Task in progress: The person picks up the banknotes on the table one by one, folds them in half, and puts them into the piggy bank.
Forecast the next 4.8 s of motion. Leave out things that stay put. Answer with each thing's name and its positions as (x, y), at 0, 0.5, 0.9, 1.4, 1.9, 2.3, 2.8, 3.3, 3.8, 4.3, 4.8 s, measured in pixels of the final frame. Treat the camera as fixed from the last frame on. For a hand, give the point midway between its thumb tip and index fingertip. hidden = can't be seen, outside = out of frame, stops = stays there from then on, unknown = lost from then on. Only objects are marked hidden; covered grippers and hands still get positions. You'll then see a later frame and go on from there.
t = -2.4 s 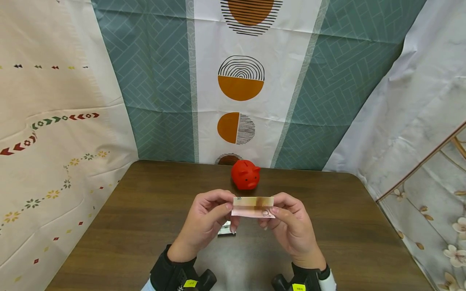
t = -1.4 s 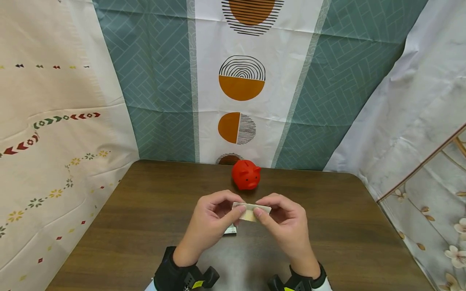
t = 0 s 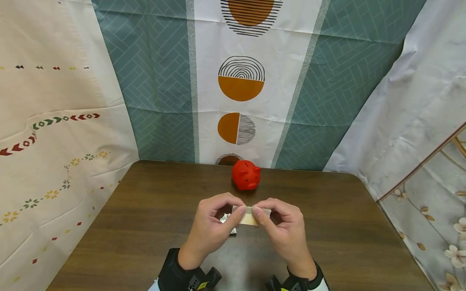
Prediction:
orange-brown paper banknote: (250, 216) (249, 214) (250, 212) (250, 216) (249, 216) (249, 220) (246, 202) (249, 196) (249, 202) (250, 209) (251, 212)
left hand: (242, 210) (238, 208) (236, 206) (239, 209) (243, 212) (245, 214) (242, 206) (250, 207) (237, 193) (243, 209) (245, 212)
right hand: (253, 211) (258, 208) (260, 207) (255, 210) (251, 213) (249, 215) (253, 206) (246, 201) (253, 205) (251, 209) (249, 211)

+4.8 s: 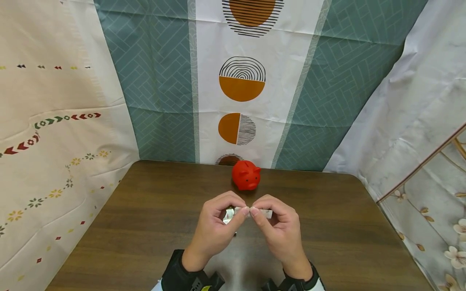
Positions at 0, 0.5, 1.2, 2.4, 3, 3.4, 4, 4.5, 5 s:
orange-brown paper banknote: (252, 212) (250, 211) (251, 208) (251, 208) (251, 205) (249, 204) (250, 200) (252, 198) (249, 208)
left hand: (246, 212) (242, 207) (237, 204) (239, 206) (242, 203) (239, 199) (234, 196) (234, 196) (234, 204)
right hand: (250, 211) (253, 210) (259, 208) (260, 204) (254, 204) (255, 202) (261, 204) (262, 201) (262, 206)

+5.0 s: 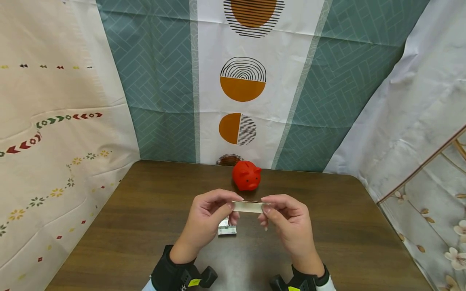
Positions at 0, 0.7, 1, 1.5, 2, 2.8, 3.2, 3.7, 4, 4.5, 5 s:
left hand: (235, 204) (238, 205) (238, 200) (244, 208) (245, 211) (242, 208) (239, 208) (241, 205) (243, 207) stops
right hand: (262, 205) (259, 205) (258, 201) (250, 209) (249, 211) (255, 210) (255, 211) (256, 207) (253, 209) (251, 207) (256, 204)

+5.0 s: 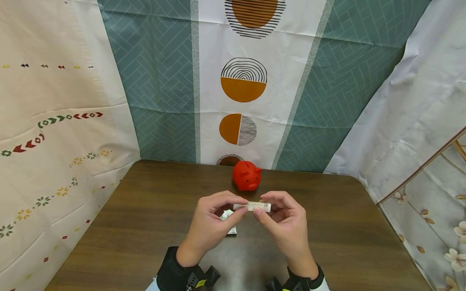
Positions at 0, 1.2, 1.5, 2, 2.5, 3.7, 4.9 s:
left hand: (245, 208) (238, 198) (238, 198) (239, 205) (245, 211) (239, 207) (246, 208)

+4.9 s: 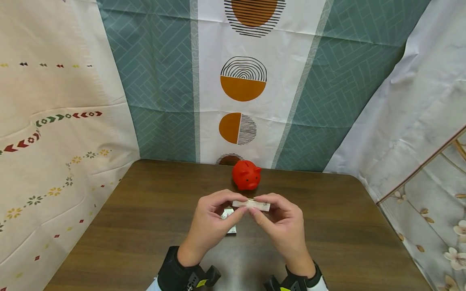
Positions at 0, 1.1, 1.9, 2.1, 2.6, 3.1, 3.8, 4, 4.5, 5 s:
left hand: (245, 207) (241, 203) (238, 196) (240, 205) (245, 210) (243, 210) (240, 208) (239, 208) (243, 208) (245, 208)

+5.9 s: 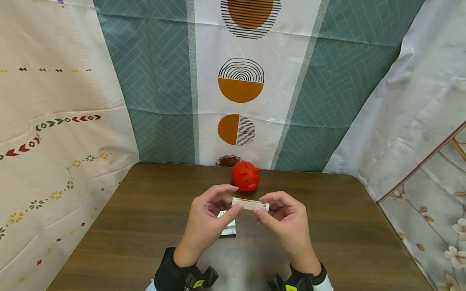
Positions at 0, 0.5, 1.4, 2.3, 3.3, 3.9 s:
orange-brown paper banknote: (250, 205) (248, 204) (253, 194) (254, 156) (251, 156) (248, 161)
left hand: (237, 199) (235, 200) (233, 192) (238, 177) (243, 173) (243, 173)
right hand: (257, 206) (256, 206) (263, 198) (256, 158) (251, 157) (249, 161)

